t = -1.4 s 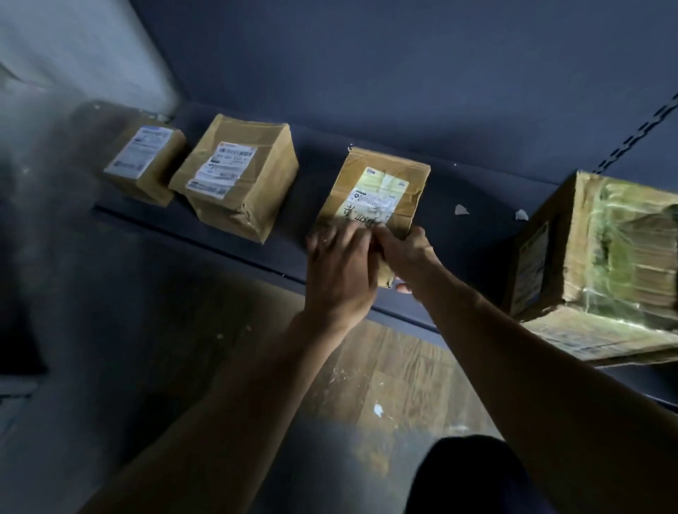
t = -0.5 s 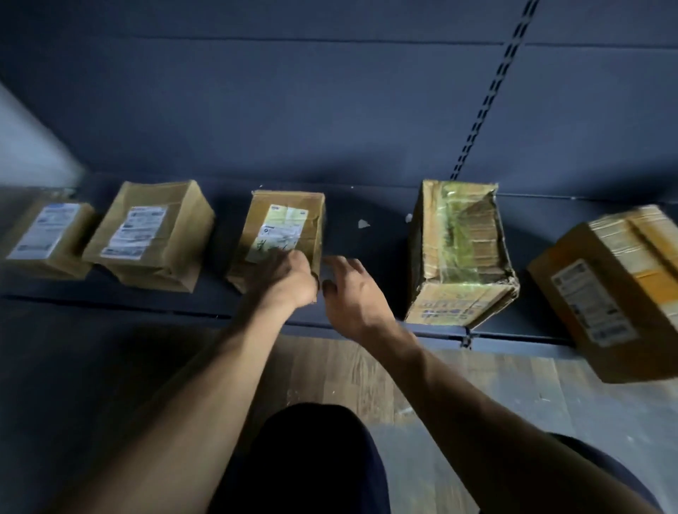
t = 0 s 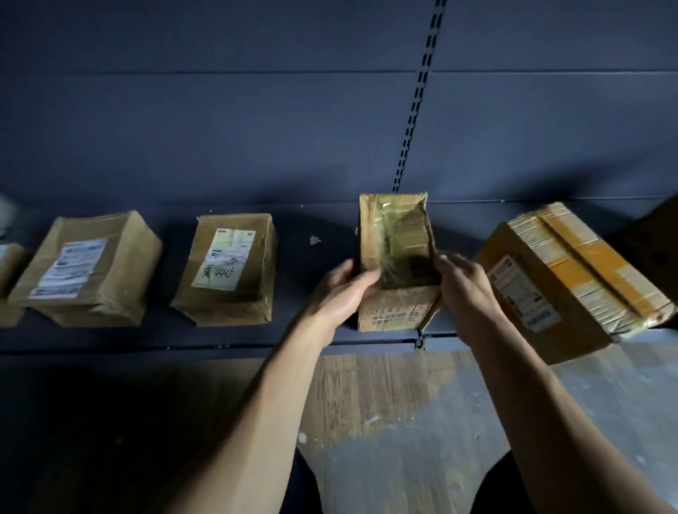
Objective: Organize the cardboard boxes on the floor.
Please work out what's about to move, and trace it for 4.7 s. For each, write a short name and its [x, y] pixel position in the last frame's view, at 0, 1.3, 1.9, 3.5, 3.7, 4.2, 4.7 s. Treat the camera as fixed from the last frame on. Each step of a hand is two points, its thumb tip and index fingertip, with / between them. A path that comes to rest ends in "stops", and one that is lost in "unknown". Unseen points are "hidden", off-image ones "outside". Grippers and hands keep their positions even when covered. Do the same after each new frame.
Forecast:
yellow-taped cardboard box with blue print: [398, 263] [382, 253] [379, 263] [387, 267] [381, 279] [369, 229] [371, 265]
left hand: [391, 259]/[355, 252] [307, 227]/[334, 236] [347, 263]/[335, 257] [267, 199]/[319, 220] [294, 220]/[314, 260] [340, 241]/[338, 253] [349, 282]/[333, 292]
right hand: [436, 260]/[421, 256] [415, 268]/[399, 238] [427, 235]/[408, 239] [438, 256]/[421, 256] [446, 254]/[418, 255] [424, 233]/[418, 240] [405, 286]/[402, 285]

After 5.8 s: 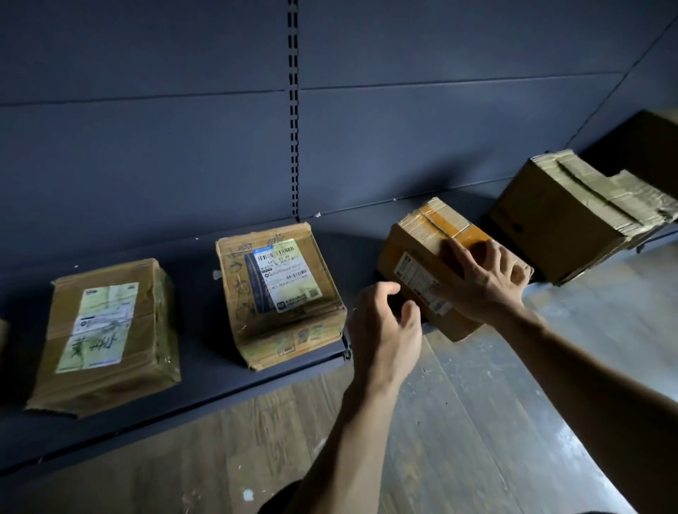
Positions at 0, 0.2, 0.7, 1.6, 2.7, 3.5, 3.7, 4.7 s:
orange-taped cardboard box: [450, 267] [445, 266] [447, 256] [431, 233] [464, 261] [456, 258] [457, 269] [448, 258]
left hand: [408, 299]/[400, 283] [453, 304]/[442, 289] [391, 320]/[393, 313] [395, 264]/[384, 278] [424, 239]/[408, 259] [377, 250]/[391, 257] [391, 249]/[370, 270] [438, 260]/[394, 256]
right hand: [426, 285]/[451, 237] [441, 278]/[462, 229] [428, 263]/[437, 229] [452, 225]/[437, 192] [480, 223]/[477, 255] [523, 253]/[506, 240] [517, 259]/[506, 251] [469, 260]/[462, 251]

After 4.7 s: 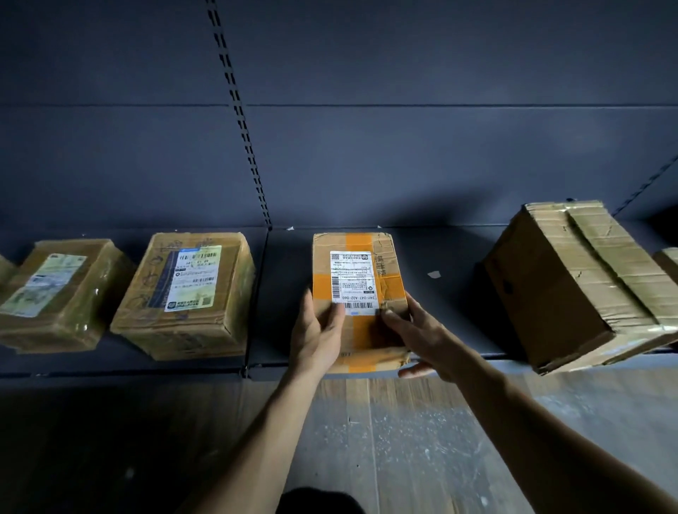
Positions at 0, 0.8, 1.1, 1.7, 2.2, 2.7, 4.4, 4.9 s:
orange-taped cardboard box: [358, 300] [357, 301] [360, 288] [370, 283] [332, 272] [335, 273] [366, 281] [366, 281]
tall worn cardboard box with white label: [577, 284] [577, 284] [577, 284] [577, 284] [577, 284] [577, 284] [610, 283] [577, 284]
left hand: [340, 300]/[305, 284] [331, 264]/[325, 240] [341, 309]/[335, 298] [329, 269]/[330, 248] [319, 298]/[311, 282] [319, 299]/[309, 278] [591, 263]/[571, 267] [605, 279]/[543, 282]
right hand: [382, 308]/[383, 296] [396, 296]/[419, 319] [362, 266]/[370, 236] [338, 317]/[391, 297] [375, 293]/[376, 265] [370, 290]/[378, 256] [646, 236]/[630, 220] [649, 286]/[634, 285]

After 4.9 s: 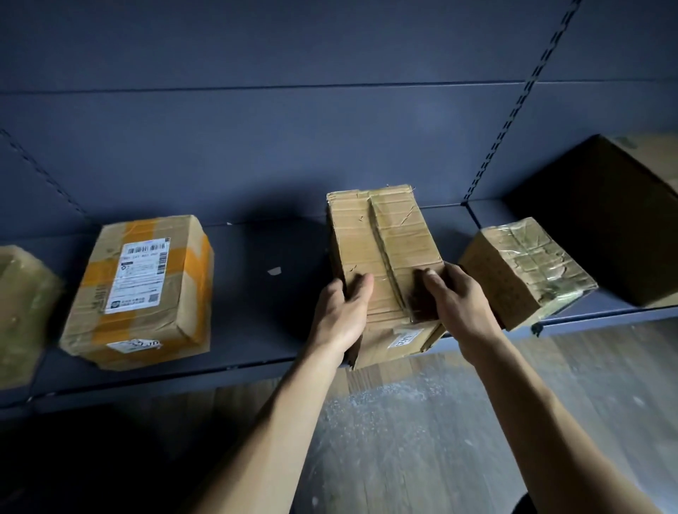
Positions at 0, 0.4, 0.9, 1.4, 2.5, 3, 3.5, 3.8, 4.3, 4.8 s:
tall worn cardboard box with white label: [386, 272] [365, 234] [372, 258] [363, 255] [343, 282] [346, 299] [346, 316] [333, 303] [350, 296] [345, 243]
left hand: [369, 270]/[339, 275] [336, 296]/[299, 262] [314, 298]/[305, 287] [338, 268]/[311, 251] [327, 275]/[286, 263] [350, 264]/[309, 201] [380, 291]/[355, 253] [360, 260]/[316, 237] [342, 265]/[313, 273] [352, 289]/[307, 253]
right hand: [427, 271]/[419, 271] [415, 282]/[412, 253] [411, 302]/[404, 278] [431, 247]/[420, 246] [364, 305]/[370, 299] [387, 320]/[395, 310] [423, 288]/[423, 252] [443, 267]/[452, 272] [375, 301]/[380, 269] [398, 292]/[403, 226]

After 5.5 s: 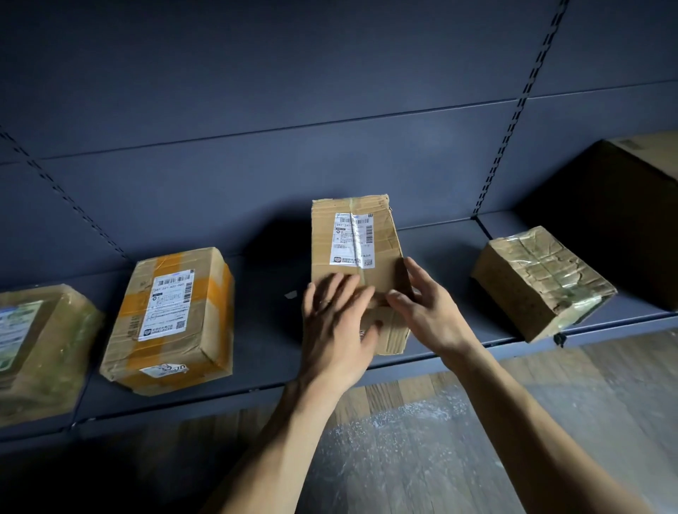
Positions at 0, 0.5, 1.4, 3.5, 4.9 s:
tall worn cardboard box with white label: [357, 270] [364, 267] [341, 254] [390, 255] [390, 255]
small clear-taped cardboard box: [542, 282] [542, 282] [542, 282] [540, 284] [550, 226]
left hand: [376, 324]/[370, 294] [391, 306]/[372, 288] [394, 316]/[387, 271] [562, 255]/[512, 242] [570, 205]/[558, 200]
right hand: [391, 295]/[401, 257] [394, 289]/[393, 266] [394, 273]/[382, 254] [566, 231]/[560, 206] [632, 243]/[624, 220]

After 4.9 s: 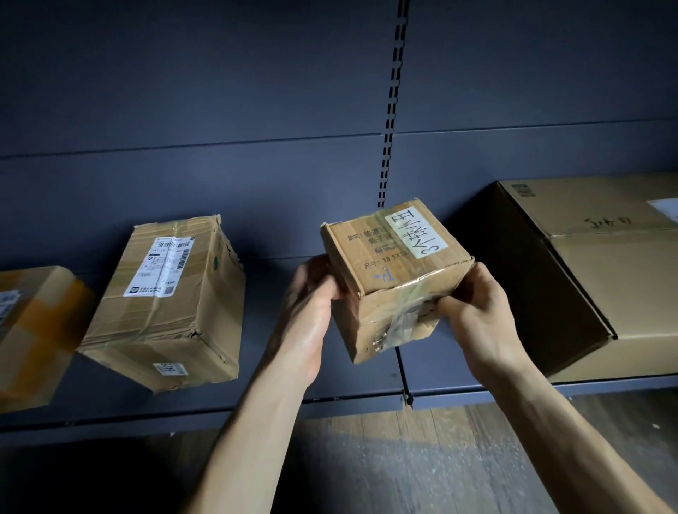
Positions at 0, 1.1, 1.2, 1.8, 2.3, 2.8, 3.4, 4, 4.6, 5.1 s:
small clear-taped cardboard box: [394, 278] [397, 309] [396, 315] [391, 281] [394, 287] [385, 311] [381, 314] [382, 314] [403, 314] [403, 314]
left hand: [347, 268]/[347, 259] [346, 280]/[349, 262] [352, 279]/[339, 258] [352, 271]/[339, 257] [344, 291]/[346, 266] [353, 300]/[353, 300] [390, 341]/[373, 313] [416, 338]/[406, 301] [661, 324]/[646, 278] [649, 326]/[636, 283]
right hand: [443, 312]/[439, 284] [438, 305]/[420, 325] [439, 294]/[429, 320] [446, 289]/[418, 288] [443, 296]/[431, 282] [422, 295]/[411, 297] [402, 343]/[407, 308] [414, 319]/[425, 295] [672, 296]/[653, 291] [660, 312]/[631, 305]

